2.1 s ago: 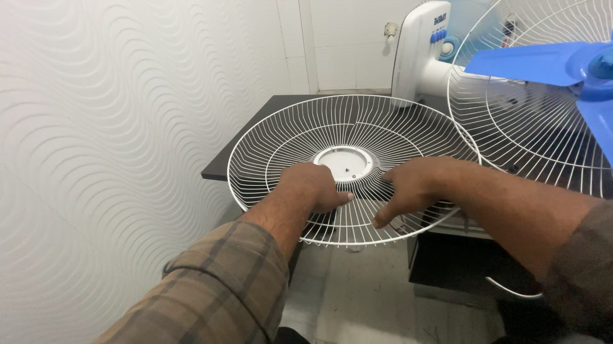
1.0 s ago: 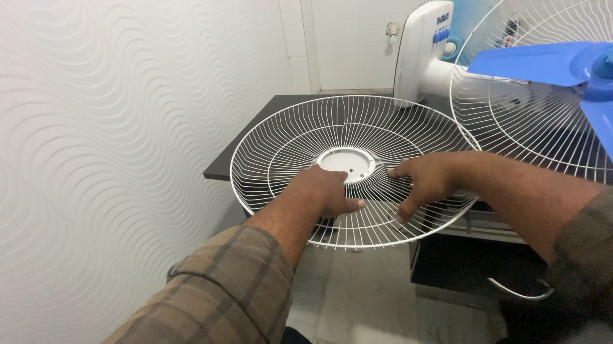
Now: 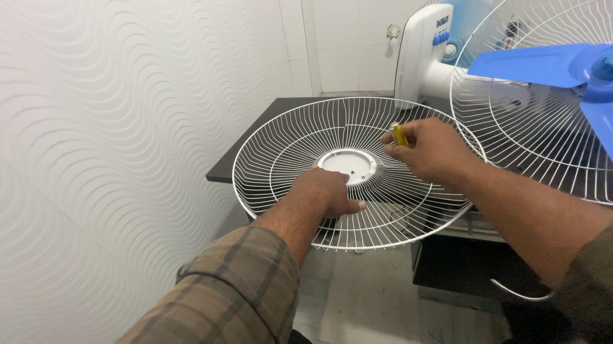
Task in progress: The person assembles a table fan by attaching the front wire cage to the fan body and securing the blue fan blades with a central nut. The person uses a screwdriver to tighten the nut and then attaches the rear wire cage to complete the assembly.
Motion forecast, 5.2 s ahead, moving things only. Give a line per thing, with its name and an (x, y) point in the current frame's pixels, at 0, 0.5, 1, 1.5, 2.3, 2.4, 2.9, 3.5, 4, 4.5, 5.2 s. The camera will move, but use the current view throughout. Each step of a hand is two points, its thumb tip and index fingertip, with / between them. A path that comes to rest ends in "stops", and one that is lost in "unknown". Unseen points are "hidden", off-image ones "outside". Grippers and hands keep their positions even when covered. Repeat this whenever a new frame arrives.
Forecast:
yellow-handled screwdriver: (398, 137) (398, 145) (390, 150) (389, 149) (405, 179) stops
left hand: (366, 210)/(342, 184) (366, 209)/(342, 183) (366, 210)/(339, 189) (365, 209)/(339, 189) (366, 210)/(342, 181) (366, 210)/(342, 181) (365, 212)/(359, 166) (364, 207)/(365, 180) (362, 199)/(364, 179) (365, 196)/(364, 177) (362, 194)/(359, 180)
right hand: (388, 153)/(390, 148) (392, 135)/(393, 153) (381, 146)/(388, 161) (386, 156)/(388, 135) (392, 197)/(404, 184) stops

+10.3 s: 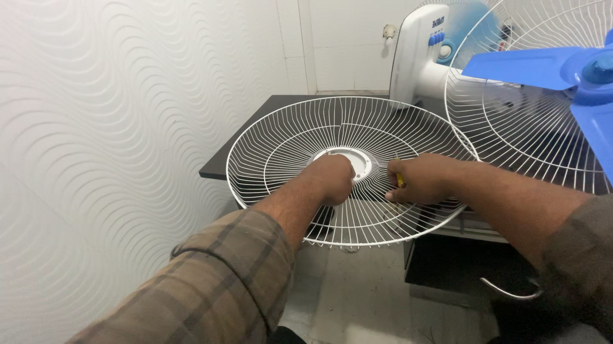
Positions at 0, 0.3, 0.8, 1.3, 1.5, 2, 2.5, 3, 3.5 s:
left hand: (351, 186)/(350, 184) (354, 187)/(359, 172) (357, 186)/(360, 172) (340, 188)/(357, 177) (355, 186)/(361, 176) (353, 189)/(361, 174) (358, 188)/(365, 170) (347, 185)/(354, 175) (338, 189)/(358, 174)

